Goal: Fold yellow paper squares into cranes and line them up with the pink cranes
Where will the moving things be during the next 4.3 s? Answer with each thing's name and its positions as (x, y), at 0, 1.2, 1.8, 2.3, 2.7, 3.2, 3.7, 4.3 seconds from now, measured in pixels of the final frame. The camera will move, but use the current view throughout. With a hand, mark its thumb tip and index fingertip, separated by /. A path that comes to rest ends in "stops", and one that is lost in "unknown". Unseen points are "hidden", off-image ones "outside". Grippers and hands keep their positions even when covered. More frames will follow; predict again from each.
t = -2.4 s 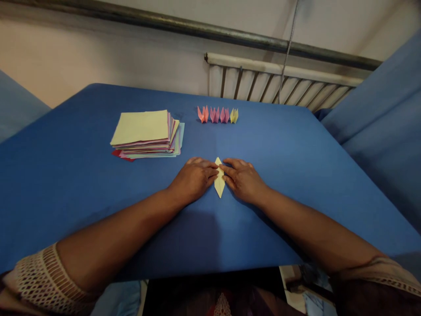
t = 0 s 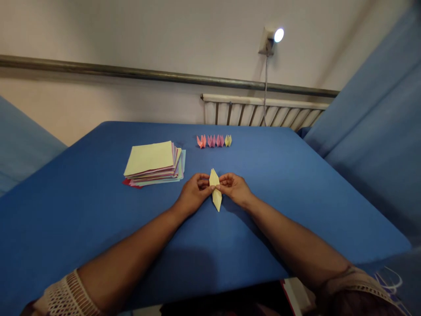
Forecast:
folded yellow origami paper: (216, 190) (212, 174) (215, 186) (217, 183) (216, 175) (215, 178) (217, 185) (217, 179)
right hand: (214, 186)/(219, 182) (217, 188)/(213, 187) (218, 183)/(222, 178) (222, 183)/(217, 180) (218, 183)/(223, 181) (215, 184)/(221, 188) (217, 183)/(222, 193) (221, 178)/(222, 188)

